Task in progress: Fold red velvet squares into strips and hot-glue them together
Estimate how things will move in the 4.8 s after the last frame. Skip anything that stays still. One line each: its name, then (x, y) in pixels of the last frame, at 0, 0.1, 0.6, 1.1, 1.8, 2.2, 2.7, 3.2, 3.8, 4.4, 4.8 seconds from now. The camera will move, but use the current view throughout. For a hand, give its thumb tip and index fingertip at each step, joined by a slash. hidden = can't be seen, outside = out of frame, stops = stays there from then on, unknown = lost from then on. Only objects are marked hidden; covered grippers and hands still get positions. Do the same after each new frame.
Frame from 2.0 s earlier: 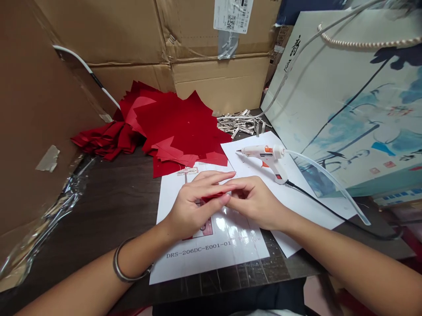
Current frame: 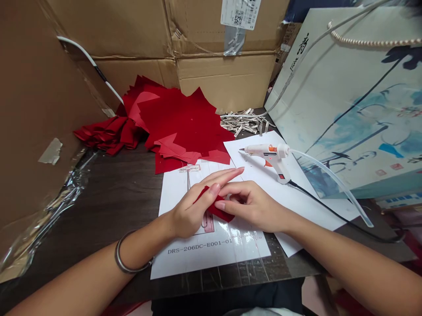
folded red velvet strip: (216, 206) (213, 201) (210, 193) (209, 192) (214, 178) (214, 175) (215, 180) (216, 178) (210, 181) (211, 183) (216, 179)
left hand: (220, 186)/(243, 171) (215, 181)/(239, 168) (196, 164)/(224, 155) (194, 161)/(220, 155) (184, 162)/(217, 149) (183, 160)/(212, 145) (182, 159)/(220, 153) (195, 161)/(203, 143) (206, 162)/(217, 165) (210, 163)/(219, 164) (213, 167)/(212, 170)
right hand: (217, 204)/(211, 210) (215, 203)/(213, 213) (218, 197)/(216, 209) (218, 197)/(215, 205) (224, 183)/(218, 192) (228, 178)/(217, 166) (225, 186)/(217, 203) (227, 182)/(222, 200) (221, 194)/(214, 208) (221, 191)/(225, 187) (221, 186)/(220, 185)

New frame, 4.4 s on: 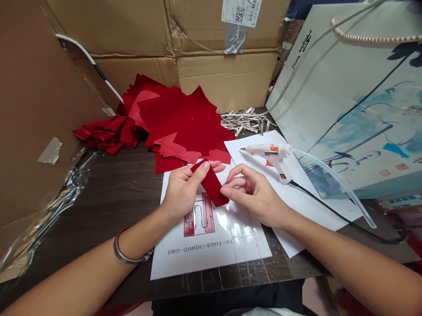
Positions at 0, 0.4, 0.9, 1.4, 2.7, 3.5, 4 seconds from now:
folded red velvet strip: (211, 183) (216, 179) (223, 182) (222, 176) (228, 171) (220, 183) (223, 188)
left hand: (210, 163)/(219, 164) (214, 167)/(212, 170) (224, 182)/(226, 180) (219, 182)/(228, 183) (212, 175)/(222, 164) (225, 198)/(237, 167) (221, 185)/(228, 157)
right hand: (222, 191)/(225, 187) (221, 186)/(220, 185) (228, 181)/(226, 180) (230, 188)/(222, 181) (228, 192)/(217, 187) (222, 206)/(245, 235) (220, 209)/(256, 218)

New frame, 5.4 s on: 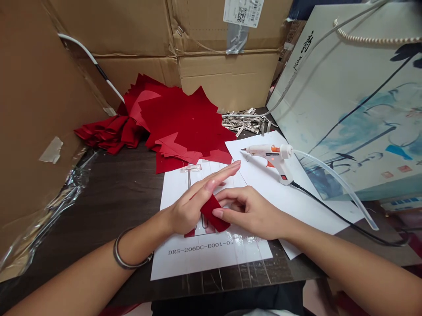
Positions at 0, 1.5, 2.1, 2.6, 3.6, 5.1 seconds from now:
folded red velvet strip: (214, 211) (109, 89) (106, 106) hidden hidden hidden
red velvet square: hidden hidden hidden (190, 125) (192, 127) (233, 162)
left hand: (216, 181)/(242, 167) (120, 101)/(116, 99) (126, 102)/(114, 98) (197, 132)/(196, 123) (195, 122)/(194, 117) (212, 169)/(204, 152)
right hand: (214, 213)/(208, 213) (229, 181)/(228, 171) (227, 185)/(226, 176) (227, 185)/(225, 178) (226, 191)/(222, 184) (238, 167)/(245, 178)

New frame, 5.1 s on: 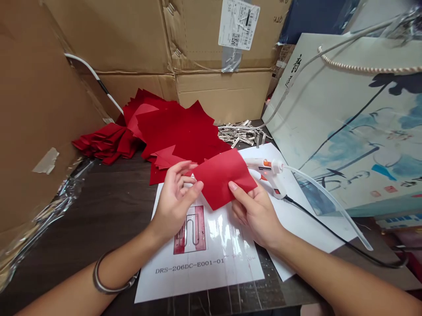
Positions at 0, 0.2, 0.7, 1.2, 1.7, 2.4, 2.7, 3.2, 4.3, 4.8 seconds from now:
red velvet square: (224, 178) (221, 183) (216, 185) (215, 192) (208, 194) (218, 200) (217, 201) (217, 197) (221, 196) (221, 196)
left hand: (203, 185)/(196, 167) (210, 187)/(208, 177) (203, 183)/(202, 177) (195, 179)/(202, 176) (203, 187)/(197, 191) (208, 190)/(212, 195) (210, 201)/(221, 195) (217, 204)/(214, 186) (219, 205)/(220, 189) (215, 205)/(219, 188)
right hand: (228, 183)/(236, 194) (225, 187)/(227, 182) (229, 186)/(226, 180) (226, 192)/(219, 185) (209, 227)/(204, 209) (219, 227)/(214, 219) (221, 225)/(221, 221) (230, 218)/(222, 211) (238, 207)/(224, 202) (238, 207)/(225, 202)

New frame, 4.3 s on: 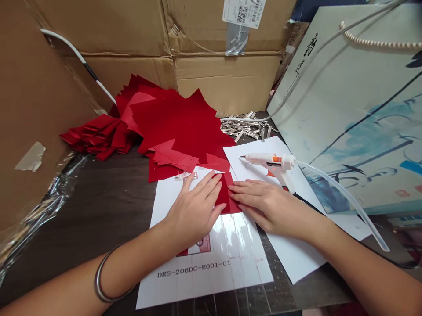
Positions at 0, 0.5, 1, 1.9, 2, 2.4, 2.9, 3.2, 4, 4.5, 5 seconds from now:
left hand: (223, 203)/(224, 186) (219, 203)/(223, 185) (220, 205)/(225, 185) (220, 204)/(225, 185) (220, 204)/(224, 185) (222, 204)/(223, 183) (225, 209)/(223, 183) (230, 225)/(222, 183) (220, 210)/(221, 182) stops
right hand: (244, 206)/(229, 200) (244, 205)/(229, 199) (243, 203)/(230, 196) (245, 203)/(227, 193) (242, 202)/(225, 189) (236, 209)/(218, 201) (239, 213)/(229, 212) (240, 220)/(226, 218) (244, 219)/(222, 211) (235, 225)/(212, 207) (236, 223)/(211, 210)

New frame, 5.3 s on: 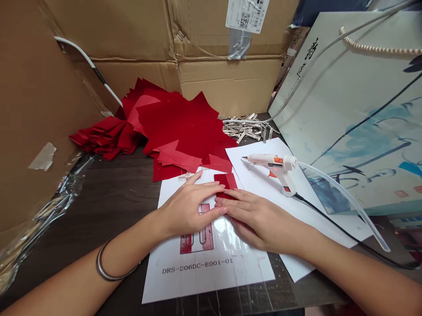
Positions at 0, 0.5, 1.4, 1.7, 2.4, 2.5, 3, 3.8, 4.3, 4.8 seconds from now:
white hot glue gun: (276, 164) (276, 164) (276, 164) (276, 164) (276, 164) (276, 164) (276, 164) (275, 166) (272, 152) (270, 165)
left hand: (226, 210)/(228, 190) (224, 205)/(227, 190) (216, 199)/(227, 182) (221, 206)/(226, 182) (230, 207)/(226, 182) (227, 202)/(227, 182) (222, 200)/(226, 182) (224, 207)/(228, 187) stops
right hand: (237, 222)/(217, 212) (238, 224)/(218, 216) (240, 218)/(220, 209) (239, 212)/(219, 198) (234, 217)/(221, 209) (235, 220)/(221, 211) (239, 239)/(220, 225) (272, 182)/(277, 173) (265, 159)/(277, 181) (268, 174)/(274, 185)

